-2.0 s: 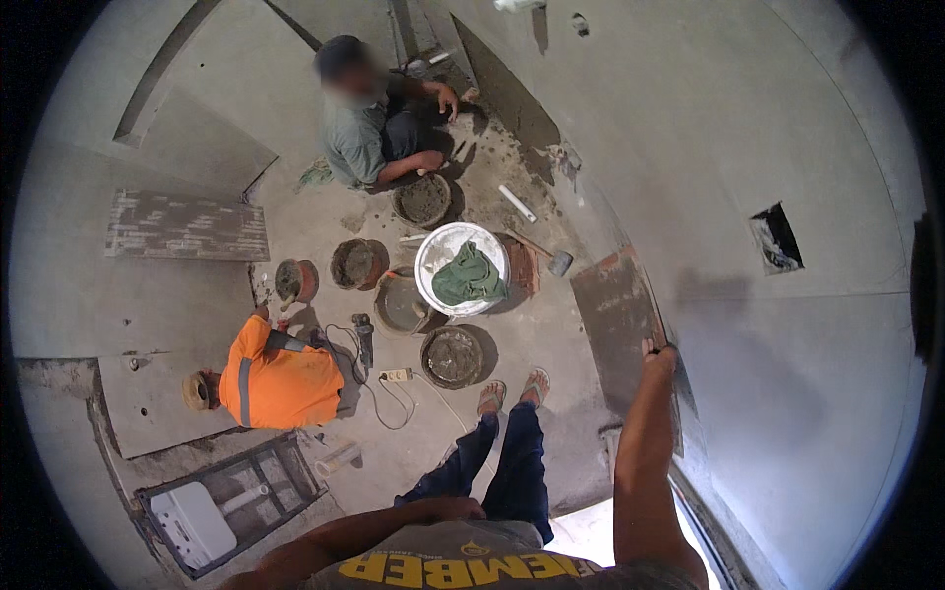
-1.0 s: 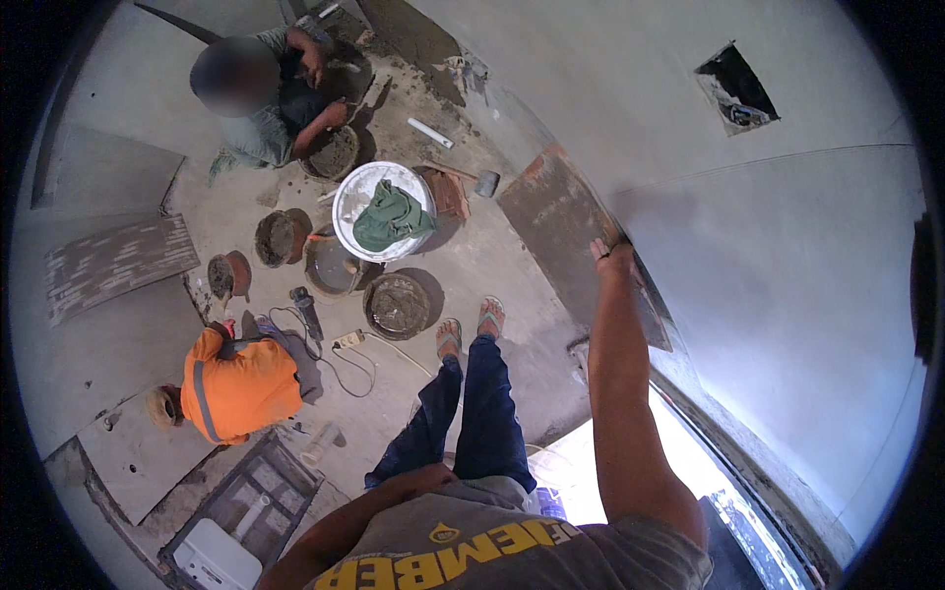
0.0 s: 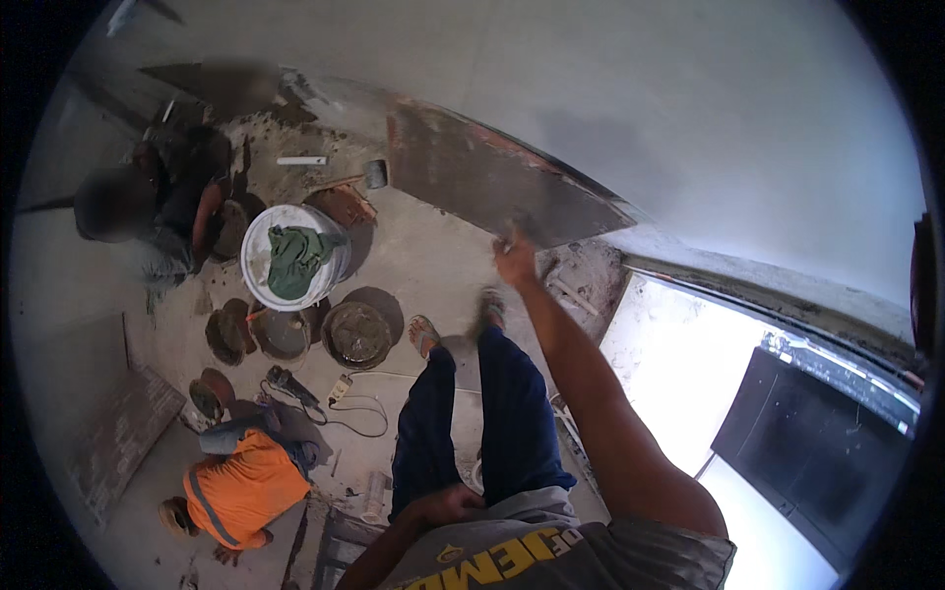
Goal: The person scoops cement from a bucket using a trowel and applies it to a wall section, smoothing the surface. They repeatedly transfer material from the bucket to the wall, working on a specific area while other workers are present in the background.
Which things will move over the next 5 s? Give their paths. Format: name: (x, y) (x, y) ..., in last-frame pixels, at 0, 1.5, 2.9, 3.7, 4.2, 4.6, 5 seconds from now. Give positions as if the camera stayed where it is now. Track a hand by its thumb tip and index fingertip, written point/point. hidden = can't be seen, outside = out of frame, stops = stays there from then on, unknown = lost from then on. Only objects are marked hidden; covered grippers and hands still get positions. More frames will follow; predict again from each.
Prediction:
large mortar-coated tile: (487, 177) (512, 163) (509, 153) (501, 144) stops
pointed steel trowel: hidden hidden (296, 324) (296, 324) (283, 323) (266, 372) (354, 350)
left hand: (483, 518)/(486, 518) (556, 176)/(556, 161) (553, 197)/(562, 182) (289, 355)/(288, 359) (278, 321)/(271, 318) (256, 375)/(251, 379) (362, 359)/(355, 358)
right hand: (493, 240)/(509, 223) (577, 233)/(581, 226) (627, 253)/(628, 244) (467, 263)/(453, 253) (427, 281)/(415, 272) (385, 302)/(377, 293) (343, 337)/(359, 348)

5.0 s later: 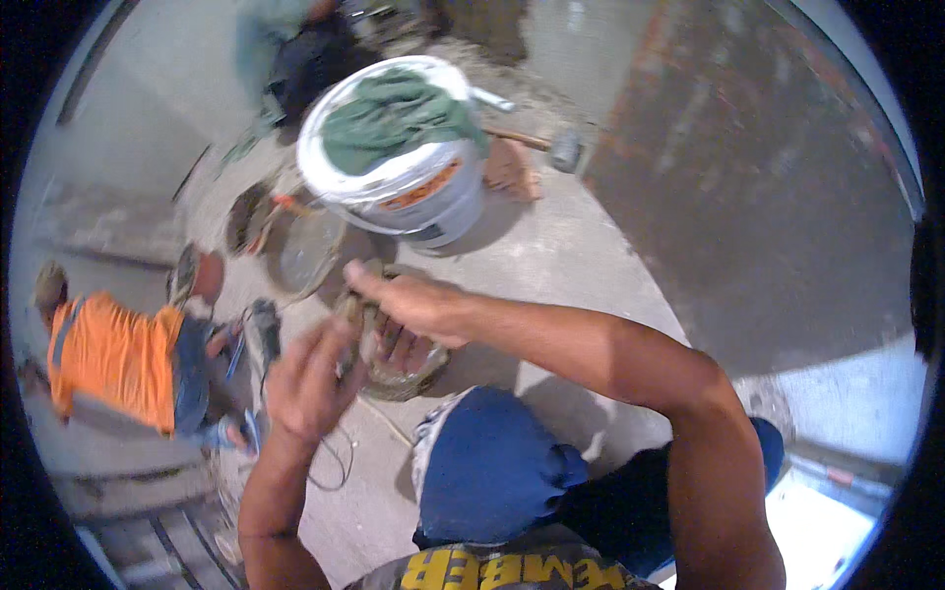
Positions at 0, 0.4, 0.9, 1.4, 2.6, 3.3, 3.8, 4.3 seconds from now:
pointed steel trowel: (354, 314) (472, 326) (900, 346) (891, 352) (733, 190) (421, 285) (435, 305) (452, 316)
bucket of wet cement: (399, 351) (399, 351) (399, 351) (399, 351) (399, 351) (395, 332) (406, 327) (406, 327)
left hand: (354, 343)/(339, 320) (472, 368)/(494, 348) (644, 277)/(683, 264) (672, 365)/(702, 359) (266, 328)/(265, 324) (316, 345)/(347, 347) (330, 355)/(358, 354) (324, 354)/(353, 348)
right hand: (356, 278)/(371, 334) (459, 334)/(477, 333) (862, 389)/(853, 391) (864, 399)/(856, 403) (731, 238)/(743, 240) (471, 279)/(459, 269) (489, 319)/(475, 301) (501, 327)/(491, 309)

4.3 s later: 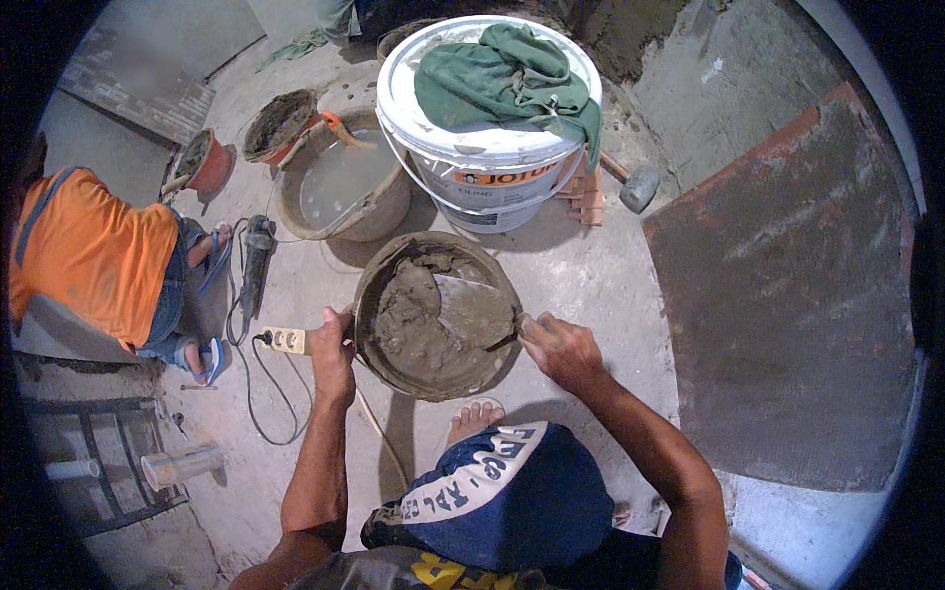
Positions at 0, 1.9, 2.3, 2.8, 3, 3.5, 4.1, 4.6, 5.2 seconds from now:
pointed steel trowel: (480, 316) (685, 260) (779, 230) (712, 310) (696, 276) (817, 352) (476, 311) (474, 307) (476, 330)
bucket of wet cement: (436, 316) (470, 319) (470, 319) (470, 319) (470, 319) (470, 319) (414, 317) (456, 323) (467, 325)
left hand: (326, 311)/(357, 310) (427, 327)/(401, 270) (453, 347)/(432, 288) (461, 317)/(445, 262) (472, 321)/(460, 266) (385, 274)/(377, 235) (316, 282)/(346, 295) (350, 290)/(388, 295) (332, 283)/(391, 282)
right hand: (525, 344)/(523, 323) (679, 309)/(676, 313) (770, 281)/(756, 292) (707, 343)/(702, 353) (692, 318)/(693, 328) (808, 402)/(791, 396) (535, 351)/(539, 327) (507, 345)/(518, 322) (506, 369)/(520, 343)

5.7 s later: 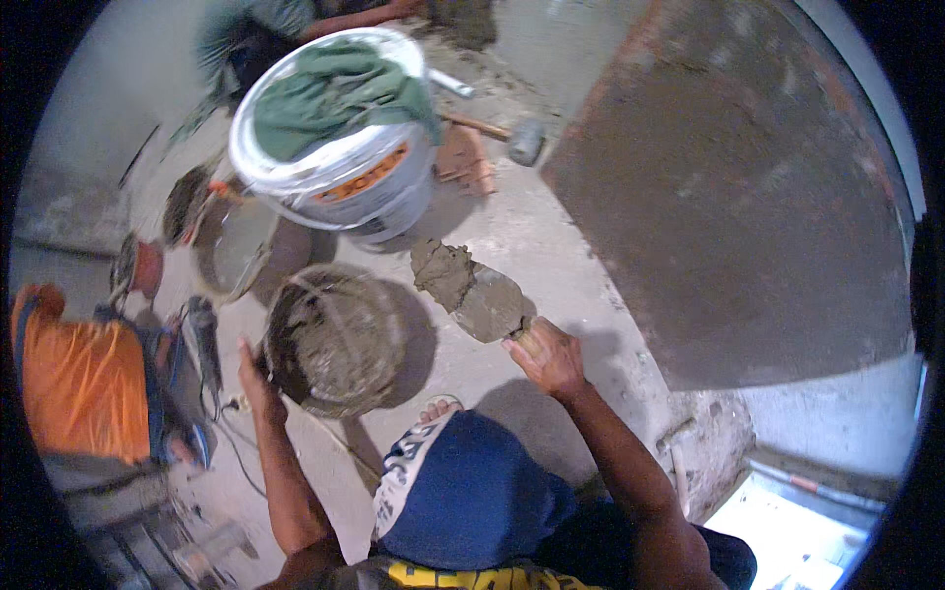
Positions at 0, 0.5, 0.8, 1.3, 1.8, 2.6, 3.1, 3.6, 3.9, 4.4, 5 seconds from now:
pointed steel trowel: (484, 302) (619, 273) (657, 230) (755, 245) (631, 255) (796, 241) (649, 215) (792, 265) (786, 334) (696, 217) (827, 257)
bucket of wet cement: (334, 341) (377, 316) stops
left hand: (231, 348)/(265, 340) (215, 316)/(199, 303) (286, 291)/(269, 229) (508, 479)/(498, 337) (585, 558)/(613, 479) (568, 481)/(568, 430) (512, 418)/(511, 371) (490, 417)/(487, 372) (515, 394)/(512, 352) (519, 396)/(524, 355) (484, 403)/(484, 356)
right hand: (502, 350)/(512, 342) (610, 332)/(616, 330) (660, 290)/(662, 298) (762, 311)/(762, 328) (628, 310)/(640, 300) (744, 294)/(741, 304) (630, 270)/(641, 263) (760, 332)/(751, 339) (749, 393)/(736, 396) (693, 283)/(705, 276) (812, 329)/(800, 329)

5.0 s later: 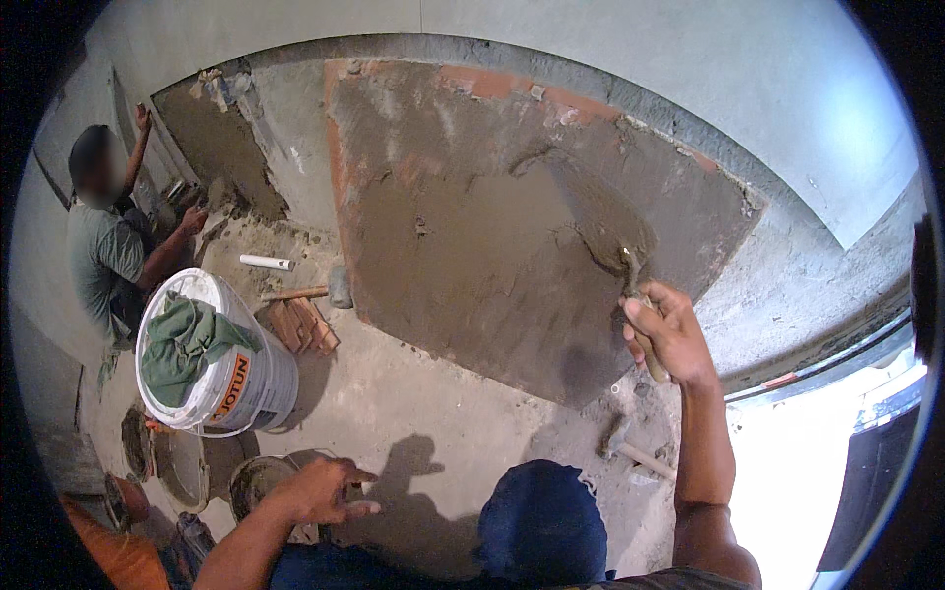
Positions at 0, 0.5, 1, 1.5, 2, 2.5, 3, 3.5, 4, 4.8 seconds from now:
pointed steel trowel: (608, 226) (487, 271) (667, 242) (608, 257) (600, 279) (652, 254) (548, 345) (595, 259) (533, 368) (280, 489)
bucket of wet cement: (261, 484) (261, 484) (261, 484) (261, 484) (261, 484) (261, 484) (261, 484) (261, 484) (261, 484) (285, 508)
left hand: (378, 513)/(371, 479) (377, 508)/(372, 470) (387, 499)/(383, 463) (388, 503)/(383, 465) (395, 503)/(390, 468) (395, 510)/(392, 471) (387, 540)/(381, 498) (378, 559)/(371, 513) (274, 545)/(250, 502) (247, 539)/(263, 532)
right hand: (627, 304)/(626, 305) (519, 337)/(533, 320) (632, 319)/(637, 319) (596, 334)/(609, 332) (588, 349)/(585, 357) (639, 328)/(629, 349) (558, 398)/(572, 384) (596, 322)/(600, 337) (553, 400)/(565, 399) (308, 459)/(294, 450)

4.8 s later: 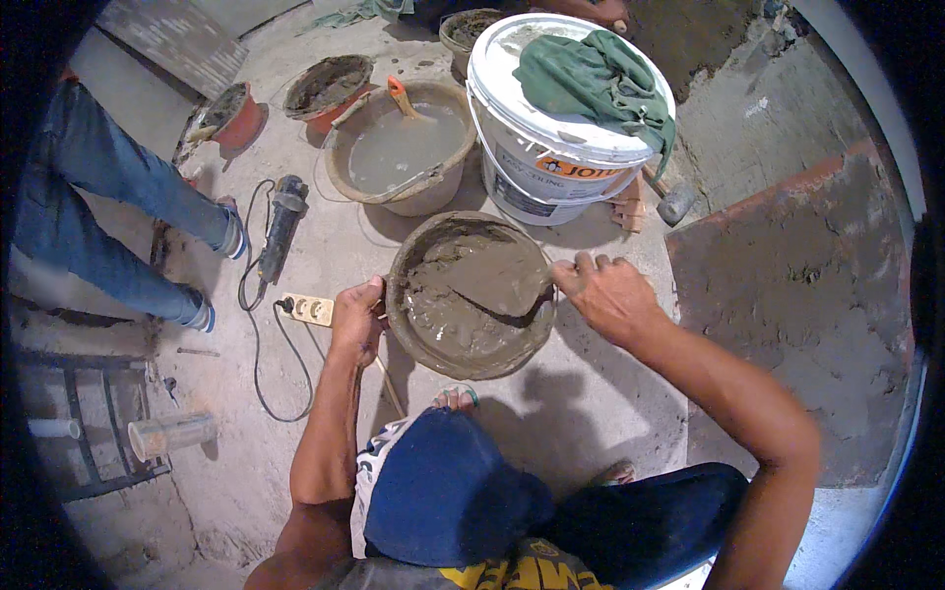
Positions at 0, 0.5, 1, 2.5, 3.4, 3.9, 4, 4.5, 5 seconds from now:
pointed steel trowel: (502, 280) (517, 315) (544, 338) (745, 459) (679, 447) (758, 465) (783, 466) (862, 462) (807, 483)
bucket of wet cement: (471, 295) (495, 295) (520, 295) (586, 362) stops
left hand: (376, 273)/(399, 283) (415, 290)/(431, 289) (435, 279)/(461, 293) unknown
right hand: (577, 293)/(572, 272) (560, 344)/(547, 321) (578, 359)/(583, 345) (733, 491)/(718, 499) (654, 489)/(661, 490) (734, 511)/(737, 517) (757, 514)/(758, 520) (833, 514)/(820, 526) (777, 508)/(766, 497)

